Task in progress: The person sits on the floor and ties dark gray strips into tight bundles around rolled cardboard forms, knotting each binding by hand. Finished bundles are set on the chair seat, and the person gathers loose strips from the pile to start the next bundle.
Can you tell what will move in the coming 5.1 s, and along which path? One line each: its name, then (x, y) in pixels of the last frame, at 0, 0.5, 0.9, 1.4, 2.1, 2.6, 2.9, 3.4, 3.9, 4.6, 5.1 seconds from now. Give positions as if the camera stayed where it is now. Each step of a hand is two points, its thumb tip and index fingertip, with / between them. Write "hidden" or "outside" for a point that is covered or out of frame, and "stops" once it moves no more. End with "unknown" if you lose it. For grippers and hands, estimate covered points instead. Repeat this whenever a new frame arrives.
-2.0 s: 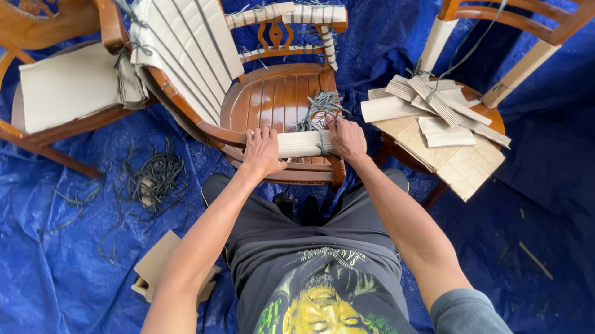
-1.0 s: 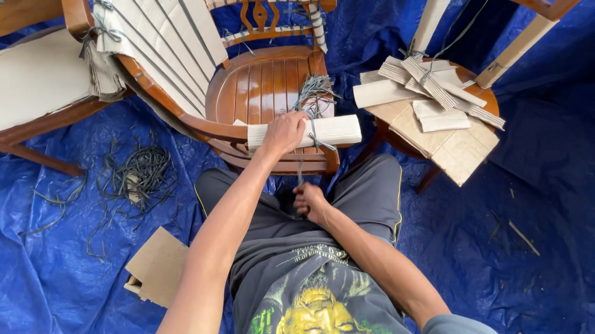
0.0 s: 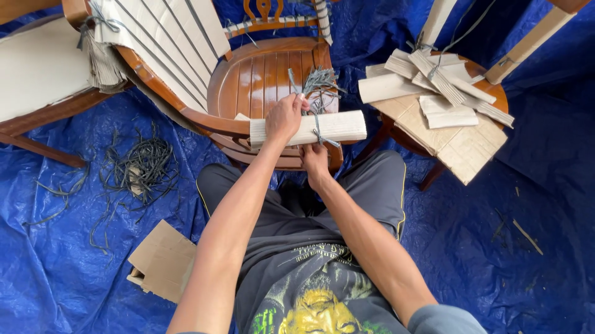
dark gray strip: (293, 83) (299, 126) (296, 130) (299, 130) (299, 137) (298, 137) (296, 135) (297, 139) (296, 138) (298, 141) (301, 135)
left hand: (301, 94)/(305, 107) (300, 133)/(303, 127) (294, 142)/(293, 134) (300, 148)/(297, 141) (297, 146)/(293, 142) (298, 149)/(292, 147) (271, 149)/(278, 141) (301, 149)/(299, 138) (299, 149)/(296, 145) (301, 145)/(302, 147) (294, 138)/(303, 150)
right hand: (302, 139)/(300, 148) (308, 151)/(300, 148) (302, 158)/(298, 150) (301, 140)/(299, 135) (304, 146)/(300, 140) (298, 140)/(300, 138) (298, 137)/(305, 135) (299, 141)/(304, 138) (298, 140)/(305, 135) (302, 143)/(301, 138) (309, 145)/(308, 140)

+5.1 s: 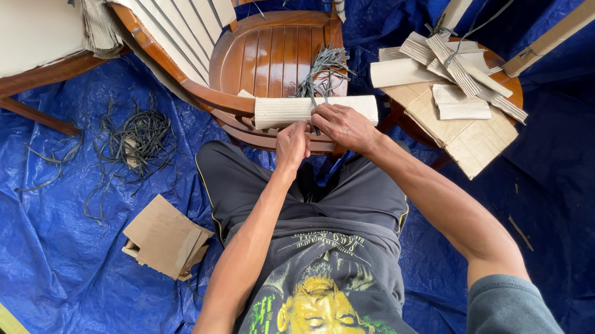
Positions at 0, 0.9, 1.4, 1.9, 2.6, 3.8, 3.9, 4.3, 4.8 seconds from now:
left hand: (304, 119)/(312, 132) (303, 129)/(307, 126) (303, 129)/(309, 129) (306, 130)/(308, 132) (310, 125)/(307, 125) (313, 124)/(309, 122) (312, 124)/(310, 122) (312, 124)/(308, 123) (312, 126)/(307, 115)
right hand: (320, 128)/(320, 122) (319, 101)/(328, 103) (315, 116)/(319, 110) (318, 107)/(324, 108) (313, 113)/(317, 113) (314, 115)/(321, 114) (314, 115)/(319, 113) (320, 123)/(318, 117) (318, 121)/(322, 121)

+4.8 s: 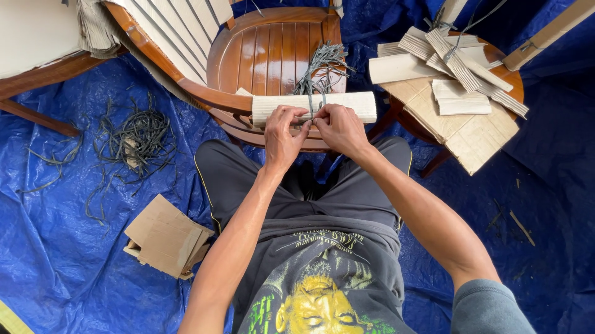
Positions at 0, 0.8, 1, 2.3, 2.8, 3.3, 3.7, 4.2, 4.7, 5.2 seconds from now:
bundle of gray strips: (321, 66) (321, 66) (321, 66) (321, 66) (321, 66) (321, 66) (321, 66) (321, 66) (311, 86) (302, 75)
left hand: (309, 125)/(305, 114) (305, 129)/(302, 124) (313, 131)/(306, 124) (311, 131)/(307, 128) (310, 132)/(307, 130) (310, 132)/(306, 131) (298, 98)/(294, 92) (300, 96)/(292, 98) (295, 88)/(289, 91) (295, 89)/(288, 92)
right hand: (316, 119)/(320, 120) (317, 122)/(318, 120) (318, 123)/(317, 121) (311, 112)/(315, 112) (318, 103)/(322, 105) (317, 102)/(322, 104) (317, 99)/(324, 102) (346, 65)/(345, 68) (303, 81)/(305, 82) (289, 74)/(297, 81)

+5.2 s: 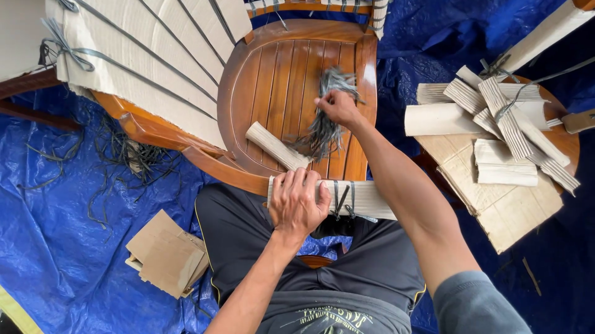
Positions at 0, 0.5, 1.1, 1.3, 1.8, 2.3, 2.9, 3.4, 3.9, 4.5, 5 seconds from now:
bundle of gray strips: (330, 111) (340, 99) (339, 97) (339, 101) (343, 104) (345, 108) (345, 108) (348, 118) stops
dark gray strip: hidden (304, 120) (309, 139) (311, 145) (315, 162) (308, 158) (305, 157) (297, 156) (335, 153) (332, 161) (335, 167)
left hand: (323, 184)/(314, 184) (328, 150)/(311, 132) (325, 156)/(323, 152) (327, 166)/(324, 165) (304, 172)/(300, 175) (284, 169)/(286, 172) (269, 170)/(270, 177) (275, 154)/(279, 158) (293, 203)/(286, 199) (340, 193)/(340, 196) (337, 203)/(334, 199)
right hand: (314, 105)/(323, 109) (342, 87)/(339, 89) (338, 87)/(339, 87) (338, 88)/(339, 89) (340, 93)/(343, 95) (341, 98)/(344, 98) (345, 98)/(350, 94) (299, 146)/(294, 153) (341, 147)/(350, 145) (342, 179)/(339, 169) (352, 171)/(341, 169)

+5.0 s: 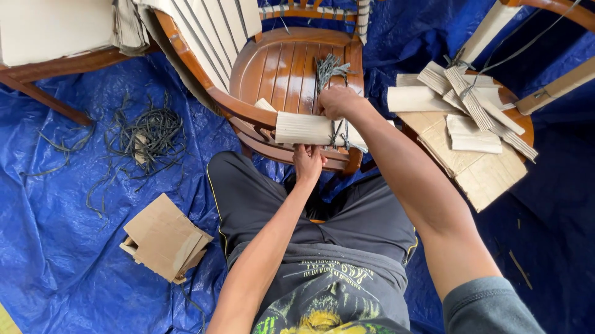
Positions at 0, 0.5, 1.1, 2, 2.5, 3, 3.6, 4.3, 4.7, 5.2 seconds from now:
dark gray strip: (315, 109) (314, 107) (307, 129) (310, 116) (311, 114) (308, 116) (312, 112) (310, 117) (312, 119) (306, 115)
left hand: (318, 141)/(316, 141) (316, 132)/(319, 136) (303, 139)/(302, 147) (312, 137)/(306, 137) (294, 114)/(302, 108) (308, 137)/(308, 130) (304, 121)/(309, 135) (287, 131)/(294, 127) (293, 132)/(300, 139) (290, 129)/(298, 136)
right hand: (329, 111)/(321, 113) (322, 116)/(322, 115) (315, 113)/(312, 113) (312, 129)/(313, 123) (309, 127)/(314, 127) (308, 127)/(313, 130) (312, 133)/(315, 129) (319, 118)/(322, 115) (320, 108)/(326, 108) (311, 122)/(312, 117)

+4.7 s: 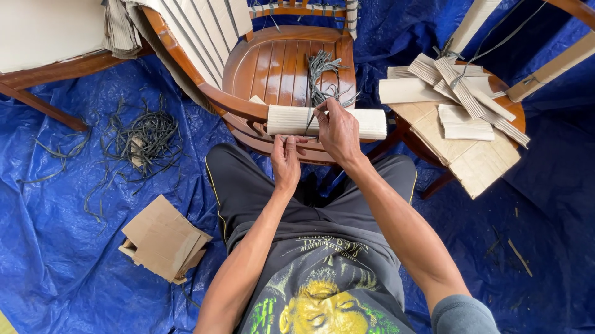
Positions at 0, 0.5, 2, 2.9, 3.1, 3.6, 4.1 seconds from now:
left hand: (291, 137)/(298, 144) (288, 134)/(297, 141) (300, 122)/(299, 126) (307, 137)/(300, 135) (297, 120)/(299, 126) (302, 134)/(302, 117) (303, 132)/(298, 118)
right hand: (316, 112)/(322, 112) (308, 126)/(309, 122) (305, 125)/(307, 123) (305, 123)/(308, 125) (305, 124)/(309, 129) (304, 127)/(308, 131) (305, 133)/(312, 131)

